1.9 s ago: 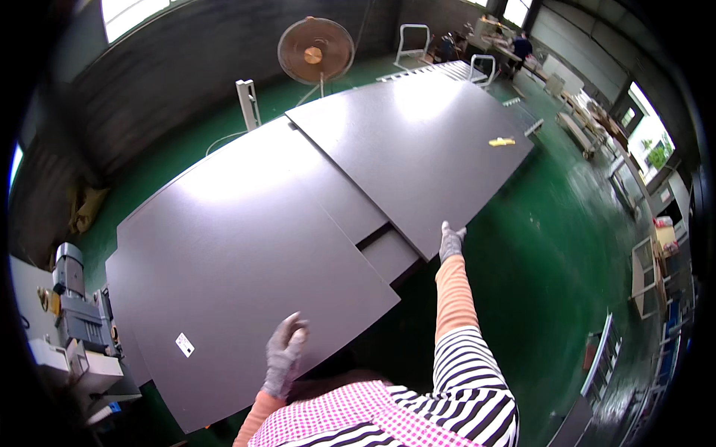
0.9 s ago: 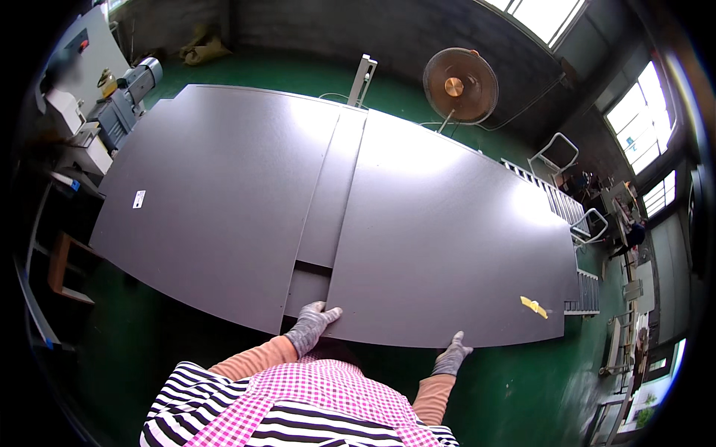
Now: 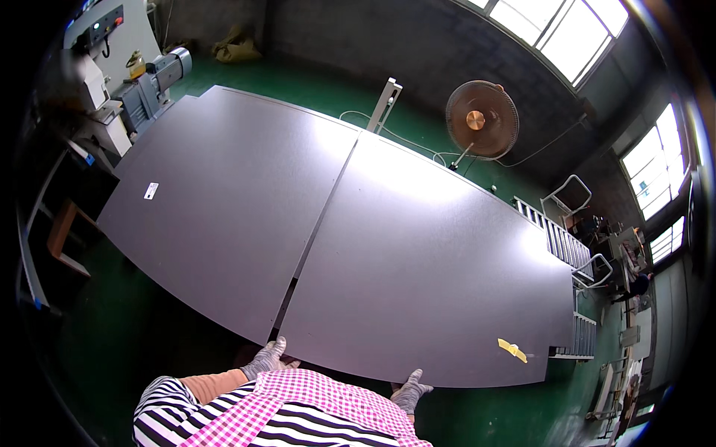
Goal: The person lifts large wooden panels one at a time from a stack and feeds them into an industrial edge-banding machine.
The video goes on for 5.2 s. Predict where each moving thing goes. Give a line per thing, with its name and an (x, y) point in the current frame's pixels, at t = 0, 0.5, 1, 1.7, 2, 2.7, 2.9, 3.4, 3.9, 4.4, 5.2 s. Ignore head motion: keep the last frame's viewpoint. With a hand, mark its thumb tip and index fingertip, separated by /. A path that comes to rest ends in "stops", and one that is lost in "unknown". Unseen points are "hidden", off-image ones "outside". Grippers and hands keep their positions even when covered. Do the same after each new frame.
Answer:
gray panel with yellow tape: (425, 268) (422, 264) (420, 275) (395, 274) stops
gray panel with white label: (233, 201) (236, 200) (237, 198) (234, 202) (232, 169) stops
left hand: (281, 337)/(288, 343) (235, 311)/(250, 308) (241, 300)/(238, 299) (197, 274)/(172, 272) (177, 256)/(150, 256) (162, 282)/(167, 273) (124, 276)/(129, 276) (88, 280)/(90, 280) (55, 251)/(55, 249) (43, 235)/(43, 236) (41, 212)/(47, 216)
right hand: (422, 371)/(431, 384) (436, 364)/(434, 369) (464, 361)/(455, 364) (440, 342)/(465, 344) (265, 292)/(277, 263) (228, 222)/(251, 209) (191, 201)/(210, 187) (96, 185)/(97, 192) (67, 209)/(69, 210) (63, 213)/(64, 217) (74, 230)/(74, 235)

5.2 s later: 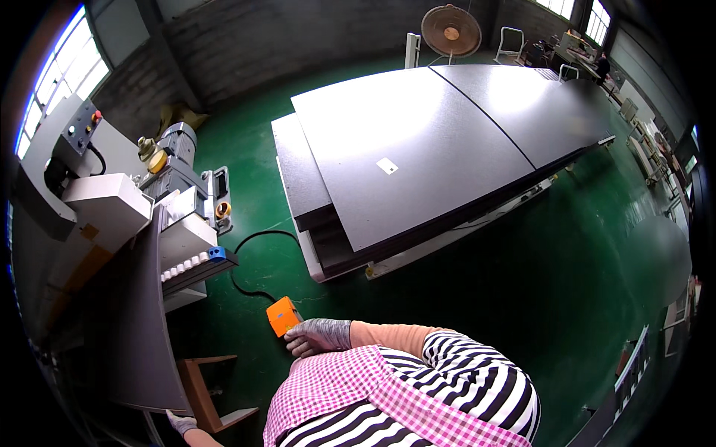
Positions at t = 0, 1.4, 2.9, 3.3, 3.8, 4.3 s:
gray panel with orange edge stripe: (123, 324) (151, 359) (352, 251) (475, 190) (516, 131) (549, 95)
left hand: (165, 411)/(174, 407) (175, 395)/(169, 395) (175, 378)/(185, 390) (218, 370)/(228, 386) (283, 320)/(288, 332) (416, 215)/(391, 224)
right hand: (286, 336)/(294, 337) (316, 324)/(318, 328) (513, 226)/(518, 241) (550, 197)/(553, 213) (565, 171)/(568, 185) (584, 164)/(595, 167)

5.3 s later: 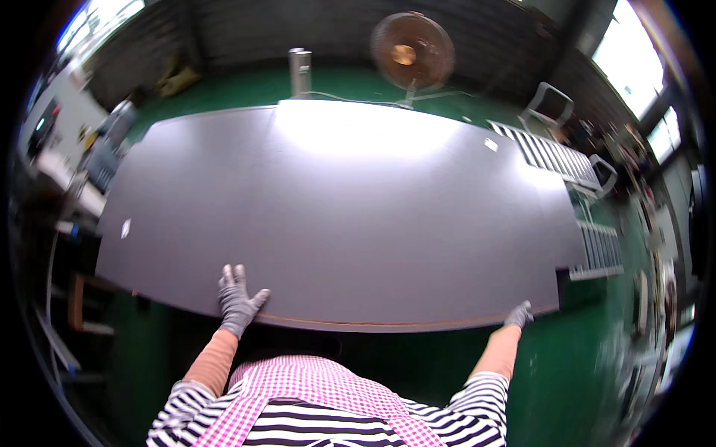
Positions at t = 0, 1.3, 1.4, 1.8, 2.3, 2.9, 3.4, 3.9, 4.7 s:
gray panel with orange edge stripe: (408, 212) (401, 217) (379, 216) (283, 250) (260, 256) (90, 322) (101, 280) (39, 264) (39, 264)
left hand: (267, 295)/(239, 266) (278, 332)/(269, 292) (277, 330)/(270, 291) (293, 325)/(285, 286) (292, 319)/(285, 283) (209, 379)/(211, 373) (193, 374)/(197, 375) (159, 322)/(162, 326) (107, 330)/(107, 327)
right hand: (531, 301)/(529, 316) (529, 308)/(527, 316) (526, 315)/(528, 319) (495, 272)/(498, 274) (390, 257)/(405, 254) (313, 278)/(340, 272) (312, 291)/(341, 285) (319, 299)/(346, 295) (109, 262)/(112, 266)

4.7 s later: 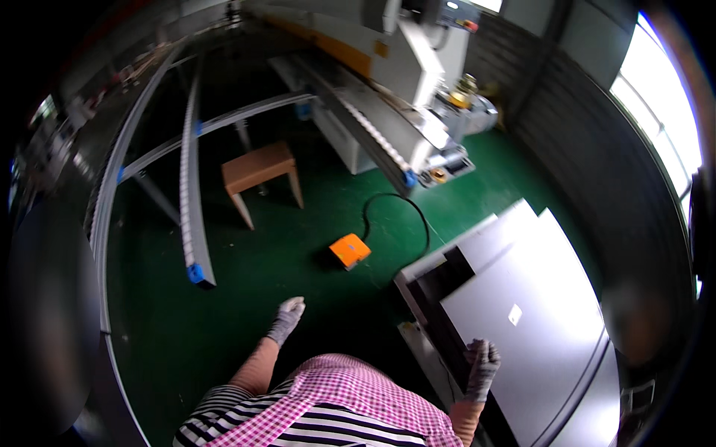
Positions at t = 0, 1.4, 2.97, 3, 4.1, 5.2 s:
gray panel with black-and-white label: hidden (268, 51) (318, 79) (314, 79) (319, 102) (414, 194)
left hand: (303, 306)/(302, 299) (272, 242)/(271, 235) (263, 136)/(254, 130) (262, 137)/(253, 131) (288, 159)/(280, 153) (287, 140)/(285, 145)
right hand: (484, 342)/(476, 343) (365, 299)/(361, 298) (329, 278)/(325, 282) (330, 277)/(327, 281) (337, 234)/(329, 235) (401, 342)/(392, 339)

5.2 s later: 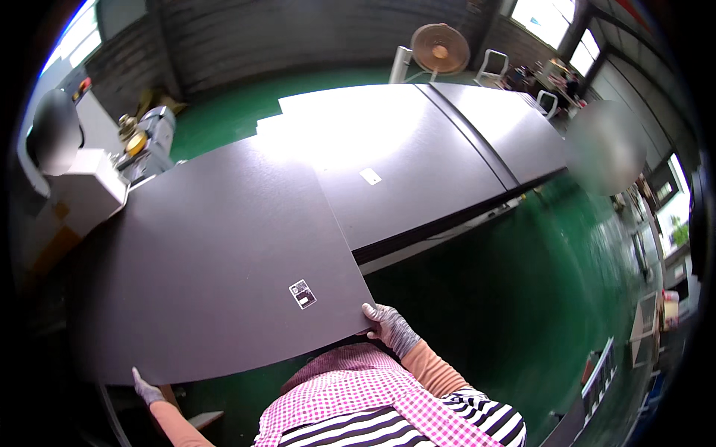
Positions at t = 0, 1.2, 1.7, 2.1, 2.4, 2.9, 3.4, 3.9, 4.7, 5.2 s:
gray panel with black-and-white label: (213, 263) (294, 228) (374, 195) (388, 186) (391, 178) (391, 159) (397, 155) (347, 188) (378, 171) (400, 144)
left hand: (132, 364)/(136, 366) (268, 347)/(274, 342) (240, 363)/(250, 350) (266, 358)/(277, 353) (264, 339)/(271, 326) (246, 292)/(258, 287) (272, 275)/(280, 275) (250, 249)/(248, 257) (202, 282)/(209, 295) (211, 266)/(217, 279)
right hand: (367, 305)/(360, 311) (485, 239)/(472, 241) (495, 223)/(486, 228) (506, 213)/(501, 225) (506, 212)/(501, 224) (486, 198)/(504, 208) (493, 189)/(498, 185) (499, 192)/(505, 192) unknown

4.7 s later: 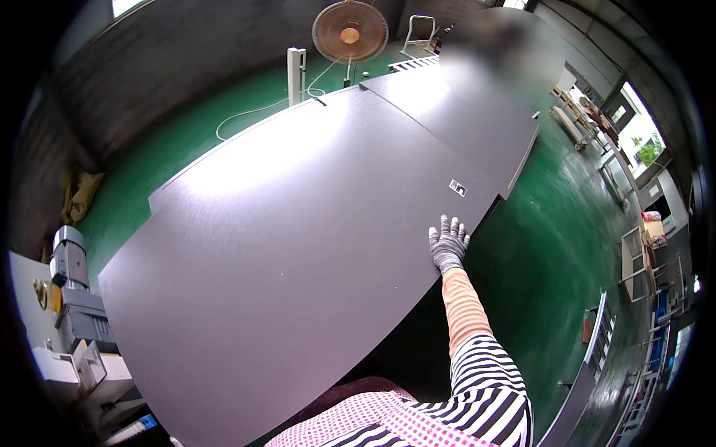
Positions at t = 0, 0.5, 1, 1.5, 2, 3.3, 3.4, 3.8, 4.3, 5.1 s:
gray panel with black-and-white label: (296, 235) (303, 220) (319, 215) (332, 199) (342, 198) stops
left hand: (172, 434)/(184, 433) (170, 417)/(182, 418) (176, 408)/(183, 419) (356, 283)/(332, 261) (471, 238)/(462, 204) (492, 202)/(480, 191) (496, 208)/(486, 202) (481, 313)/(470, 331) (412, 375)/(399, 392) outside

